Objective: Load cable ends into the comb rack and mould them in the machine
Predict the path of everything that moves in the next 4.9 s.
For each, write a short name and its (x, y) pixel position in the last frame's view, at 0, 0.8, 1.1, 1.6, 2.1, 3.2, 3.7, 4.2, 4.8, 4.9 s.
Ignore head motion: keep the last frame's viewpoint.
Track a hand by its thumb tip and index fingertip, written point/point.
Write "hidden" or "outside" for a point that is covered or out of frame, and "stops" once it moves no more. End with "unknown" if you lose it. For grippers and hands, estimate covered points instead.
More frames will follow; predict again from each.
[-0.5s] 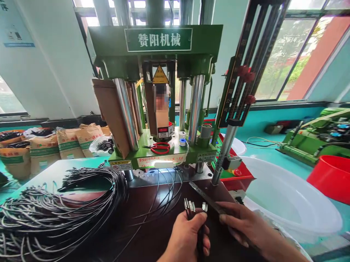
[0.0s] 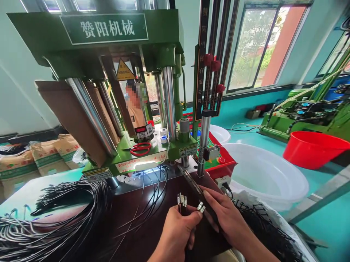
metal comb rack: (198, 192) (197, 193) (197, 195) (200, 199) (197, 199) (201, 204) (200, 205) (202, 206) (202, 210) (202, 211)
left hand: (201, 213)/(197, 215) (203, 213)/(200, 220) (203, 212)/(199, 219) (197, 208)/(193, 211) (199, 212)/(196, 216) (195, 208)/(193, 211) (196, 209)/(193, 212) (188, 202)/(186, 204) (193, 205)/(191, 209) (192, 206)/(190, 210)
right hand: (204, 191)/(195, 187) (203, 193)/(196, 187) (201, 195)/(195, 187) (204, 195)/(197, 189) (202, 198)/(195, 193) (204, 200)/(198, 194) (204, 202)/(198, 195) (207, 204)/(200, 197) (206, 205)/(198, 199) (206, 207)/(197, 199)

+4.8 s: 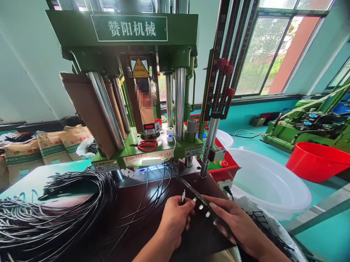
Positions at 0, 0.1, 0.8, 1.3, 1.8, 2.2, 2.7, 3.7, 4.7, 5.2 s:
bunch of black cables with metal plugs: (194, 205) (194, 205) (197, 207) (197, 209) (197, 211) (198, 212) (198, 217) (192, 199) (185, 198) (182, 198)
metal comb rack: (207, 206) (207, 207) (210, 208) (209, 209) (210, 209) (209, 209) (206, 214) (194, 193) (186, 191) (183, 190)
bunch of black cables with metal plugs: (160, 186) (160, 186) (160, 186) (160, 186) (160, 186) (160, 186) (160, 186) (160, 186) (148, 180) (151, 179)
left hand: (196, 202)/(194, 205) (195, 202)/(193, 206) (192, 197)/(191, 203) (193, 199)/(193, 207) (186, 200)/(186, 203) (188, 201)/(187, 202) (187, 202)/(187, 204) (157, 172)/(154, 173) (162, 177)/(160, 180) (162, 176)/(159, 179)
right hand: (210, 202)/(201, 197) (209, 204)/(200, 197) (215, 205)/(206, 198) (214, 208)/(204, 201) (217, 207)/(208, 200) (216, 209)/(206, 202) (215, 212)/(205, 205) (203, 196)/(202, 199) (159, 203)/(157, 188) (189, 181)/(189, 180)

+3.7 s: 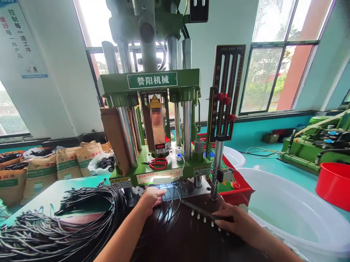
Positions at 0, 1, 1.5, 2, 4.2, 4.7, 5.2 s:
bunch of black cables with metal plugs: (205, 221) (197, 221) (194, 221) (198, 221) (198, 221) (198, 221) (204, 220)
metal comb rack: (207, 214) (198, 213) (195, 212) (200, 214) (200, 214) (200, 214) (204, 213)
bunch of black cables with metal plugs: (172, 200) (153, 197) (155, 197) (158, 196) hidden hidden hidden
metal comb rack: hidden hidden hidden hidden (161, 174) (154, 200) (156, 198)
left hand: (168, 191)/(166, 192) (174, 196)/(171, 199) (173, 195)/(170, 199) (174, 196)/(170, 195) unknown
right hand: (216, 220)/(215, 224) (170, 225)/(169, 208) (201, 202)/(201, 201) (179, 190)/(177, 182) (169, 166)/(169, 167) (170, 195)/(171, 198) (185, 195)/(184, 200)

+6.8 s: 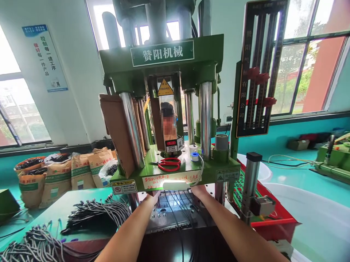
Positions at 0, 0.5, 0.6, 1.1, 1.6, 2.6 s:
bunch of black cables with metal plugs: (180, 211) (178, 227) (176, 228) (170, 239) stops
right hand: (185, 178)/(187, 175) (180, 199)/(177, 199) (176, 202)/(173, 200) (173, 198)/(172, 195) (173, 196)/(172, 195) (186, 196)/(183, 194)

